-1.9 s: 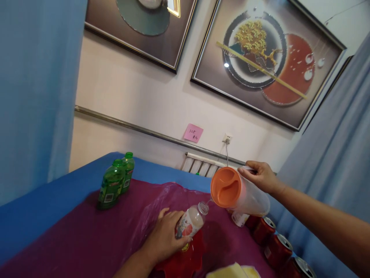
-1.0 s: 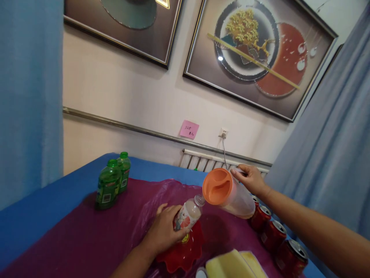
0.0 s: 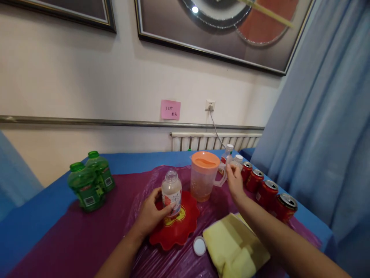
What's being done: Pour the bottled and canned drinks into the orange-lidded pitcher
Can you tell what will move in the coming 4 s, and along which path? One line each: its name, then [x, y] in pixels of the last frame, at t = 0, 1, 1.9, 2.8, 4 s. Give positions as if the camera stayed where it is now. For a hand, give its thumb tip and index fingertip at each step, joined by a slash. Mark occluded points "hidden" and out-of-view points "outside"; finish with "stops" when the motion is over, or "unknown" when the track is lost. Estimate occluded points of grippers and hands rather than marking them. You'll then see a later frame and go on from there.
clear bottle with white and pink label: [172, 195] [177, 199] [176, 203] [177, 203] [242, 184]
white bottle cap: [199, 246] [195, 177] [187, 187] [187, 188] [252, 169]
left hand: [175, 203]/[169, 189] [179, 212]/[179, 193] [179, 220]/[183, 197] [180, 219]/[183, 196] [175, 205]/[175, 193]
right hand: [227, 165]/[228, 167] [192, 183]/[198, 178] [188, 191]/[183, 183] [185, 193]/[189, 186] [240, 177]/[248, 171]

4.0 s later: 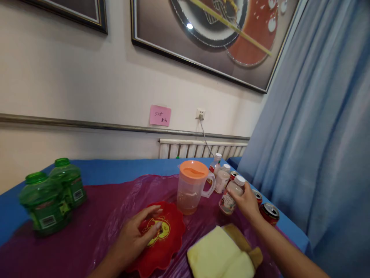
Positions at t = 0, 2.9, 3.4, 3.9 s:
green plastic bottle: [46, 205] [126, 188] [148, 201] [151, 211]
left hand: [159, 223]/[160, 208] [134, 197]/[121, 190] [150, 212]/[143, 198] [155, 218]/[150, 204]

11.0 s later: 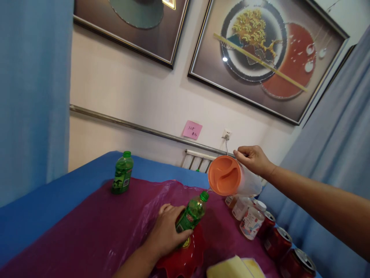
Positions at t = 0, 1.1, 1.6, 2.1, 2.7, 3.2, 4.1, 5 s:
left hand: [188, 232]/[188, 209] [188, 232]/[188, 210] [188, 232]/[189, 210] [188, 232]/[189, 210] [188, 233]/[188, 211] [188, 234]/[188, 211] [188, 234]/[189, 211] [188, 236]/[190, 217]

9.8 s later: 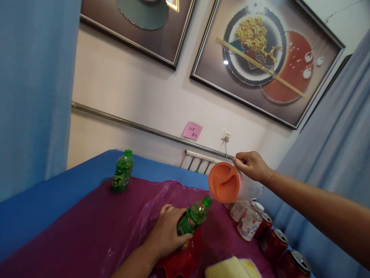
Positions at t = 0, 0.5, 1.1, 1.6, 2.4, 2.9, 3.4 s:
clear pitcher with orange lid: [234, 184] [234, 184] [233, 186] [228, 191] [216, 202] [222, 197] [222, 197]
green plastic bottle: [193, 217] [193, 217] [193, 218] [190, 215] [184, 212] [189, 219] [259, 229]
left hand: [189, 238]/[190, 220] [188, 238]/[190, 219] [189, 238]/[190, 219] [188, 231]/[188, 210] [189, 221]/[184, 204] [194, 232]/[193, 211] [188, 213]/[186, 204]
right hand: [232, 160]/[244, 168] [232, 160]/[245, 167] [232, 162]/[243, 169] [241, 167]/[245, 179] [242, 194]/[239, 195] [193, 227]/[201, 199] [258, 223]/[268, 216]

